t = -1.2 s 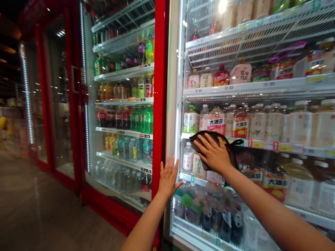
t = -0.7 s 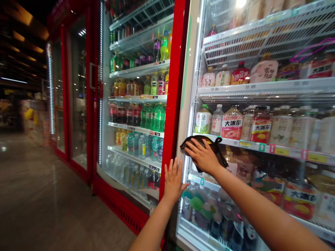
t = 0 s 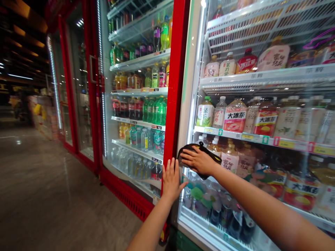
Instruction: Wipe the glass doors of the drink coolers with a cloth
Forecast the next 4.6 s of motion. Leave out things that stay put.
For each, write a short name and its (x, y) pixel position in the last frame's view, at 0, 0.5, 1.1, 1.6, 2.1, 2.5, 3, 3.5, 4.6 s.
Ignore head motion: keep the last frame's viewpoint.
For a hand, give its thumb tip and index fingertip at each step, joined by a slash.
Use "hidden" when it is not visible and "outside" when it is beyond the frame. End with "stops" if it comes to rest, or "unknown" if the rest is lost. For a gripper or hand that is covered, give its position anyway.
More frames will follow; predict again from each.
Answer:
black cleaning cloth: (199, 159) (215, 154) (260, 183) (286, 199) (313, 208) outside outside outside outside
left hand: (187, 179)/(177, 160) (191, 180)/(184, 160) (211, 182)/(206, 157) (232, 188)/(229, 162) (259, 198)/(263, 170) (283, 208)/(289, 179) outside outside outside
right hand: (188, 166)/(181, 158) (200, 165)/(194, 153) (233, 178)/(230, 163) (258, 189)/(258, 174) (284, 197)/(282, 181) (326, 205)/(333, 189) outside outside outside

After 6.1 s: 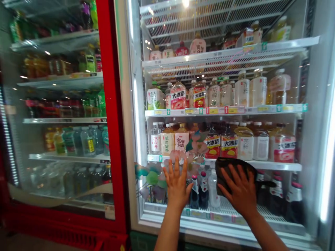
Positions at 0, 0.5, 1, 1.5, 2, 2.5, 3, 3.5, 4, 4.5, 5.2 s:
black cleaning cloth: (237, 178) (199, 164) (178, 161) (156, 140) (142, 132) (142, 145) (143, 153) (164, 166) (179, 171) (197, 169) (228, 155)
left hand: (193, 182)/(186, 161) (174, 181)/(165, 161) (160, 181)/(147, 162) (149, 181)/(135, 163) (143, 183)/(127, 165) (142, 192)/(125, 176) (139, 191)/(120, 177) (150, 189)/(129, 174) (167, 191)/(147, 172) (182, 188)/(165, 167) (205, 184)/(195, 160)
right hand: (222, 180)/(224, 167) (187, 172)/(183, 157) (166, 167)/(161, 155) (145, 149)/(135, 141) (133, 143)/(125, 136) (132, 157)/(123, 150) (133, 160)/(125, 151) (151, 172)/(144, 160) (168, 176)/(163, 164) (189, 168)/(182, 161) (213, 163)/(214, 150)

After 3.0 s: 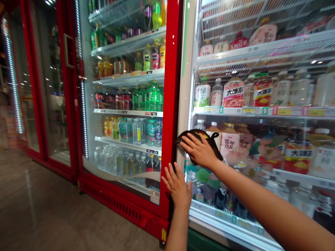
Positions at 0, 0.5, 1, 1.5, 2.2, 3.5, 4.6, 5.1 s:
black cleaning cloth: (198, 145) (222, 161) (240, 170) (267, 171) (314, 162) outside outside outside
left hand: (188, 180)/(176, 164) (200, 181)/(186, 162) (218, 187)/(203, 164) (236, 188)/(222, 162) (271, 190)/(265, 161) (320, 214)/outside outside outside
right hand: (188, 150)/(181, 141) (206, 164)/(200, 152) (225, 172)/(220, 159) (255, 168)/(245, 159) (286, 168)/(292, 153) outside outside outside

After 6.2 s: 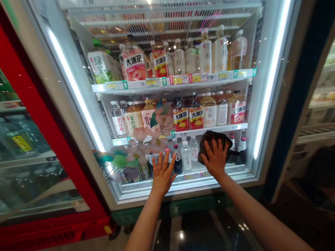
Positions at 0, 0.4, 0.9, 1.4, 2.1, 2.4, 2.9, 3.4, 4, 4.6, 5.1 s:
black cleaning cloth: (215, 147) (196, 161) (165, 156) (138, 154) (112, 167) (100, 154) (108, 169) (117, 178) (136, 186) (152, 163) (173, 159)
left hand: (177, 174)/(175, 156) (164, 177)/(160, 158) (135, 183)/(121, 164) (119, 188)/(98, 171) (110, 191)/(87, 178) (108, 193)/(83, 182) (104, 207)/(81, 195) (106, 208)/(84, 195) (123, 202)/(101, 187) (137, 193)/(120, 176) (148, 186)/(136, 167)
right hand: (200, 157)/(201, 145) (184, 170)/(179, 161) (153, 168)/(148, 156) (128, 168)/(119, 156) (103, 176)/(84, 177) (90, 166)/(69, 161) (100, 182)/(85, 178) (110, 189)/(95, 186) (133, 191)/(118, 191) (147, 174)/(136, 168) (166, 168)/(157, 160)

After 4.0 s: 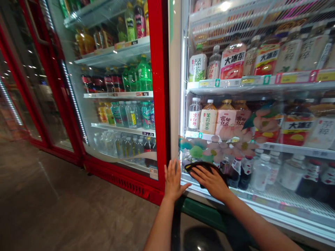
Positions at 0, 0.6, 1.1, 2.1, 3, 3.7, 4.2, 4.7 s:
black cleaning cloth: (206, 174) (229, 159) (257, 163) outside outside outside outside outside
left hand: (189, 181)/(179, 161) (203, 180)/(196, 158) (217, 179)/(213, 156) (262, 184)/(271, 162) (291, 192)/(315, 173) unknown
right hand: (202, 176)/(191, 170) (221, 167)/(212, 157) (242, 169)/(237, 158) (300, 186)/(303, 170) outside outside outside (324, 206)/(320, 188)

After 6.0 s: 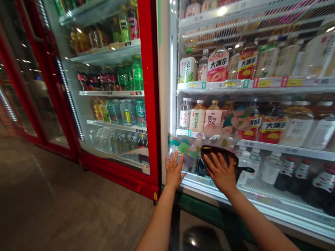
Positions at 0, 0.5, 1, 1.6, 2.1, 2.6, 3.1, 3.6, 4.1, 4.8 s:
black cleaning cloth: (220, 162) (193, 159) (179, 149) (179, 170) (195, 164) (215, 169) (231, 175) (256, 185) (282, 195) outside
left hand: (186, 172)/(183, 155) (176, 172)/(170, 156) (163, 176)/(158, 160) (160, 183)/(154, 166) (167, 184)/(164, 165) (183, 186)/(182, 166) (199, 182)/(200, 163) (218, 184)/(222, 166) (241, 187)/(246, 168) unknown
right hand: (210, 170)/(207, 157) (188, 164)/(180, 155) (172, 156)/(163, 149) (174, 177)/(166, 172) (189, 173)/(180, 165) (208, 178)/(199, 168) (224, 181)/(214, 172) (248, 188)/(238, 178) (267, 195)/(268, 180) outside

